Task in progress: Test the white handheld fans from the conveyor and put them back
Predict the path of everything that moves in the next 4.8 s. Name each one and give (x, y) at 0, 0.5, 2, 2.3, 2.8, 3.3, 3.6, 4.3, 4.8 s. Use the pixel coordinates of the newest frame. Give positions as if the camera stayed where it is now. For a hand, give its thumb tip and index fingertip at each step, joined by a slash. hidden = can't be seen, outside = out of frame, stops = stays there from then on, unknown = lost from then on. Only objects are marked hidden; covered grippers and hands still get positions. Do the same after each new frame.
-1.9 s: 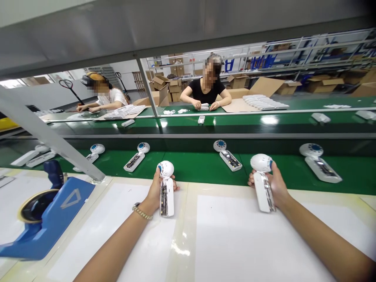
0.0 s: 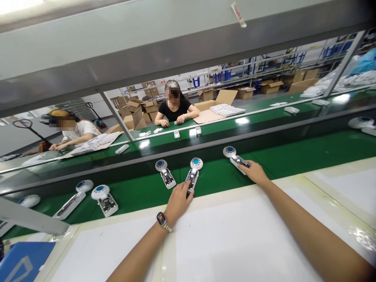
white handheld fan: (193, 175) (182, 179) (14, 215) stops
white handheld fan: (237, 160) (251, 154) (249, 157) (249, 157) (213, 179) (204, 183) (201, 185) (199, 185) (197, 186)
white handheld fan: (166, 174) (166, 174) (130, 181) (118, 180) (172, 188) (160, 197) (152, 201) (154, 199) (158, 199)
left hand: (194, 192)/(193, 181) (182, 195)/(183, 184) (137, 179)/(130, 182) (128, 176)/(126, 180) (177, 189)/(175, 182) (184, 198)/(182, 188) (184, 198)/(181, 189) (184, 199)/(181, 189) (185, 202)/(181, 189)
right hand: (239, 165)/(242, 164) (243, 162)/(243, 158) (240, 159)/(241, 158) (241, 158)/(241, 157) (213, 182)/(210, 171) (210, 185)/(210, 175) (210, 186)/(210, 175) (210, 187)/(210, 175) (210, 190)/(209, 175)

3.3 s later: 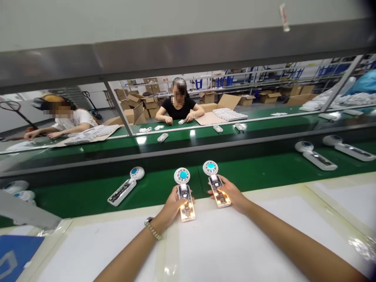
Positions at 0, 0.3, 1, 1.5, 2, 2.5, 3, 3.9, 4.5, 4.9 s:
white handheld fan: (216, 184) (212, 186) (211, 186) (210, 187) (211, 187) (214, 186) (226, 197) (183, 177) stops
white handheld fan: (185, 194) (177, 197) (177, 196) (179, 196) (181, 196) (185, 195) (174, 204) (128, 188) stops
left hand: (190, 198)/(186, 187) (189, 198)/(186, 188) (189, 199)/(185, 188) (190, 202)/(186, 188) (190, 202)/(187, 189) (191, 202)/(188, 188) (171, 180)/(184, 191) (174, 189)/(174, 179) (175, 191)/(178, 181) (177, 191)/(179, 182)
right hand: (216, 186)/(215, 176) (216, 187)/(215, 176) (216, 188)/(215, 176) (216, 191)/(214, 176) (217, 192)/(214, 177) (218, 193)/(214, 176) (229, 172)/(222, 189) (224, 187)/(220, 193) stops

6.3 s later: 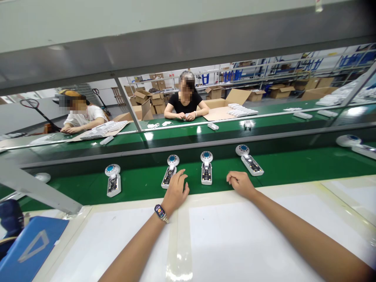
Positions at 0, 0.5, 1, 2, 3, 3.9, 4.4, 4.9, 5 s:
white handheld fan: (206, 168) (206, 168) (188, 170) (179, 171) (189, 191) (185, 187) (191, 183) (193, 184) (194, 184)
white handheld fan: (249, 160) (238, 161) (228, 161) (221, 170) (221, 184) (216, 182) (219, 180) stops
left hand: (186, 184)/(189, 177) (187, 184)/(188, 176) (187, 182)/(185, 176) (173, 171)/(176, 175) (189, 187)/(187, 179) (191, 188)/(188, 178) (191, 189)/(188, 179) (192, 192)/(189, 179) (193, 193)/(190, 180)
right hand: (233, 180)/(229, 184) (248, 162)/(248, 159) (232, 165)/(230, 166) (222, 175)/(218, 171) (219, 183)/(216, 175) (217, 182)/(215, 175) (217, 183)/(215, 174) (218, 185)/(215, 175) (217, 186)/(215, 174)

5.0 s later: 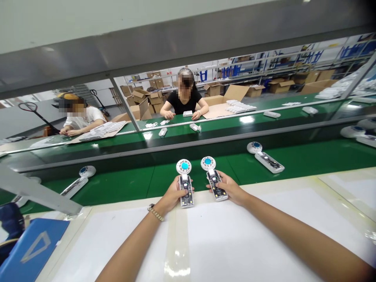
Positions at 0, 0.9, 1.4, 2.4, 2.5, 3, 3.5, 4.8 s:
white handheld fan: (186, 183) (186, 182) (186, 185) (168, 167) (168, 166) (82, 182) stops
white handheld fan: (214, 179) (216, 178) (218, 183) (238, 159) (235, 157) (227, 160) stops
white handheld fan: (265, 157) (265, 157) (265, 157) (265, 157) (265, 157) (265, 157) (197, 165) (218, 180)
left hand: (190, 191)/(187, 178) (189, 190)/(187, 178) (189, 189)/(189, 178) (174, 174)/(171, 168) (179, 178)/(179, 173) (210, 182)/(209, 175) (203, 177)/(201, 175) (206, 180)/(206, 168)
right hand: (214, 183)/(212, 172) (214, 183)/(212, 172) (215, 184)/(212, 174) (238, 162)/(239, 156) (237, 166)/(232, 163) (227, 180)/(224, 186) (221, 175)/(217, 169) (214, 183)/(212, 174)

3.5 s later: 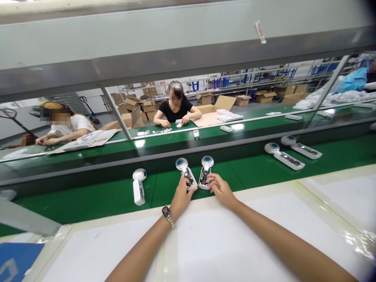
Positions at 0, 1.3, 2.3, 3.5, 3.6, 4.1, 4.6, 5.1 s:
white handheld fan: (187, 175) (205, 190) (203, 192) (209, 185) (217, 176) (219, 171) (210, 178) (210, 178)
white handheld fan: (284, 157) (284, 157) (284, 157) (284, 157) (284, 157) (284, 157) (284, 157) (194, 174)
white handheld fan: (301, 147) (301, 147) (301, 147) (301, 147) (301, 147) (301, 147) (222, 161) (236, 157)
left hand: (194, 187)/(192, 185) (197, 190)/(196, 177) (192, 189)/(196, 173) (192, 189)/(191, 171) (192, 189)/(189, 170) (194, 191)/(193, 174) (197, 190)/(197, 179) (195, 179)/(189, 176)
right hand: (212, 184)/(207, 178) (204, 192)/(202, 183) (205, 202)/(198, 186) (211, 195)/(206, 178) (216, 186)/(217, 169) (225, 172)/(225, 167) (225, 169)/(230, 167) (227, 167)/(228, 160)

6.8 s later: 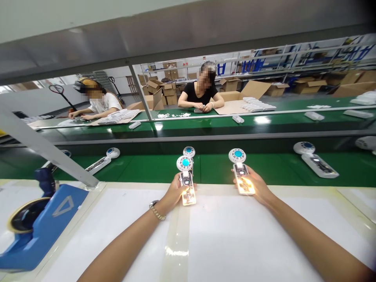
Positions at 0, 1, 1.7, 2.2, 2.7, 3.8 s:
white handheld fan: (187, 180) (187, 180) (187, 180) (187, 180) (165, 180) (140, 165)
white handheld fan: (241, 172) (239, 171) (240, 171) (241, 171) (273, 169) (251, 163)
left hand: (191, 186)/(187, 175) (191, 187)/(187, 175) (191, 187)/(188, 175) (189, 184)/(189, 174) (161, 162)/(168, 170) (163, 174)/(167, 172)
right hand: (239, 175)/(235, 168) (239, 178)/(238, 165) (240, 178)/(237, 165) (241, 177)/(238, 166) (275, 159)/(268, 163) (272, 173)/(267, 174)

